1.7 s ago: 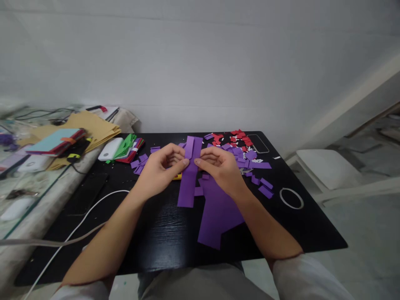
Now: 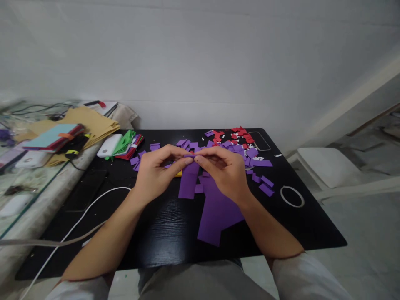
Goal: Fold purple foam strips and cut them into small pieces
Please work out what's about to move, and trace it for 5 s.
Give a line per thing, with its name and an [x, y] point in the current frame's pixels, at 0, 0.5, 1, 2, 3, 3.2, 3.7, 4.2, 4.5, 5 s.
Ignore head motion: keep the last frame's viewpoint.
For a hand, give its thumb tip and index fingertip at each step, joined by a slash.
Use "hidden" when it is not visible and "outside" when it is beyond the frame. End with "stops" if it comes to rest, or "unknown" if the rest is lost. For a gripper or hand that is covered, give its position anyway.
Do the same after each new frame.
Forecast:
purple folded strip: [189, 172] [190, 171] [190, 173] [192, 173] [195, 168] [194, 162] [188, 158] [195, 147] [194, 146] [193, 144]
left hand: [192, 159]/[191, 154] [190, 158]/[190, 156] [189, 158]/[190, 156] [188, 153]/[190, 158] [194, 157]/[191, 153] [189, 150]/[185, 155] [176, 141]/[173, 135] [178, 145]/[171, 137] [183, 149]/[189, 150] [189, 153]/[187, 153]
right hand: [194, 158]/[194, 155] [195, 158]/[194, 156] [194, 159]/[195, 157] [196, 153]/[196, 157] [191, 152]/[192, 155] [192, 153]/[191, 151] [190, 156]/[191, 152] [199, 151]/[196, 147] [200, 149]/[196, 145] [194, 151]/[196, 155]

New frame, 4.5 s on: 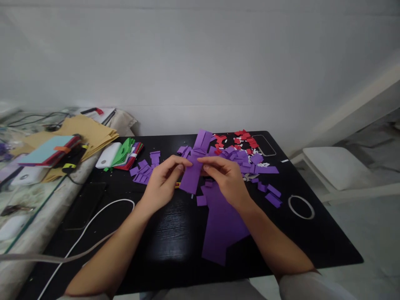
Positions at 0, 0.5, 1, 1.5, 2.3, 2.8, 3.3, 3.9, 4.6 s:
purple folded strip: [196, 162] [194, 160] [192, 163] [188, 173] [194, 169] [193, 171] [193, 159] [191, 171] [193, 189]
left hand: [184, 165]/[191, 166] [190, 170]/[188, 169] [189, 167]/[185, 162] [183, 172]/[182, 155] [196, 181]/[184, 174] [188, 172]/[187, 165] [192, 174]/[179, 160] [186, 171]/[187, 171] [189, 176]/[190, 173]
right hand: [202, 165]/[197, 161] [196, 169]/[198, 172] [196, 173]/[197, 166] [197, 172]/[195, 168] [201, 165]/[208, 163] [198, 172]/[198, 167] [195, 174]/[203, 163] [202, 167]/[196, 168] [199, 174]/[194, 173]

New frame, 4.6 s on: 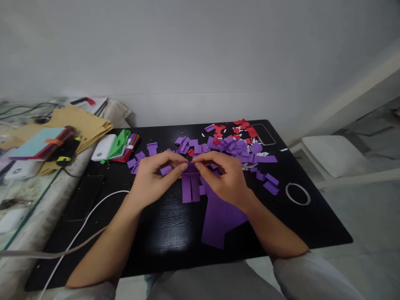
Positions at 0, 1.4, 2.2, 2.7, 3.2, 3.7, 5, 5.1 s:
purple folded strip: [191, 179] [191, 195] [195, 196] [199, 185] [194, 198] [185, 188] [190, 159] [190, 157]
left hand: [187, 166]/[188, 163] [189, 177]/[188, 179] [189, 178]/[189, 180] [178, 169]/[178, 172] [189, 179]/[190, 181] [181, 170]/[180, 174] [185, 165]/[187, 158] [187, 166]/[187, 158]
right hand: [197, 164]/[192, 163] [193, 177]/[192, 178] [195, 179]/[192, 180] [202, 169]/[202, 170] [196, 179]/[195, 180] [202, 172]/[201, 168] [194, 166]/[194, 161] [193, 166]/[194, 159]

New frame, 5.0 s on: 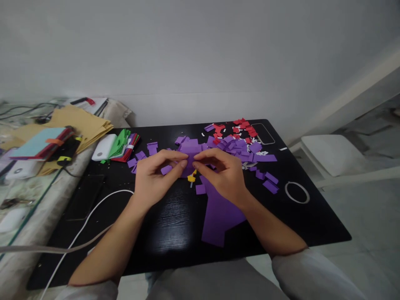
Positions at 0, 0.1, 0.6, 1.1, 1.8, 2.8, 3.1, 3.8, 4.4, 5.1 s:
purple folded strip: [190, 157] [191, 156] [190, 158] [190, 170] [192, 186] [184, 186] [181, 187] [179, 191] [185, 192] [185, 194]
left hand: [186, 163]/[187, 157] [188, 164]/[187, 157] [187, 163]/[189, 157] [188, 165]/[189, 164] [191, 169]/[189, 168] [184, 173]/[182, 176] [181, 173]/[181, 175] [181, 175]/[180, 179] [180, 176]/[180, 178] [177, 177]/[178, 179]
right hand: [194, 164]/[195, 160] [193, 165]/[194, 157] [195, 162]/[192, 157] [192, 164]/[192, 165] [190, 167]/[194, 168] [185, 173]/[187, 173] [187, 172]/[189, 172] [189, 176]/[190, 177] [186, 175]/[188, 176] [183, 177]/[187, 177]

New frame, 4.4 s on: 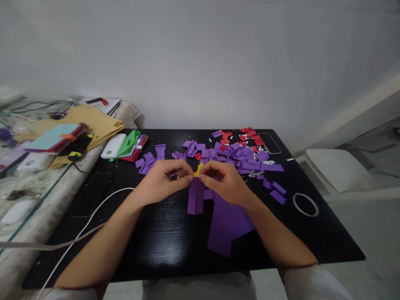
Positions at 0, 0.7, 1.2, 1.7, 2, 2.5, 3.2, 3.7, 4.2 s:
purple folded strip: [196, 194] [197, 196] [198, 196] [201, 172] [201, 170] [196, 167] [188, 169] [192, 175] [195, 175]
left hand: [192, 177]/[192, 180] [189, 179]/[190, 181] [190, 177]/[190, 180] [202, 184]/[198, 162] [199, 181]/[200, 161] [186, 167]/[194, 159] [182, 166]/[188, 164] [193, 174]/[202, 173] [194, 175]/[201, 173]
right hand: [199, 177]/[200, 179] [196, 179]/[198, 180] [198, 177]/[198, 179] [207, 160]/[210, 164] [208, 158]/[211, 163] [203, 169]/[208, 155] [198, 185]/[196, 164] [203, 174]/[201, 169] [202, 174]/[202, 169]

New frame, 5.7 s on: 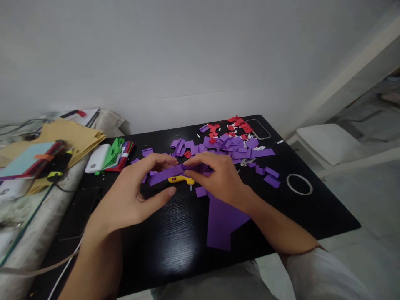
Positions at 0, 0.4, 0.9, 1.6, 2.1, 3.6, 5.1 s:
purple folded strip: [174, 172] [177, 175] [174, 177] [175, 167] [176, 168] [177, 166] [182, 167]
left hand: [174, 186]/[177, 163] [176, 171]/[177, 174] [171, 168]/[174, 170] [181, 179]/[183, 158] [184, 166]/[182, 159] [188, 166]/[182, 158] [190, 168]/[185, 159]
right hand: [185, 172]/[183, 167] [183, 175]/[176, 178] [184, 174]/[177, 177] [184, 169]/[185, 162] stops

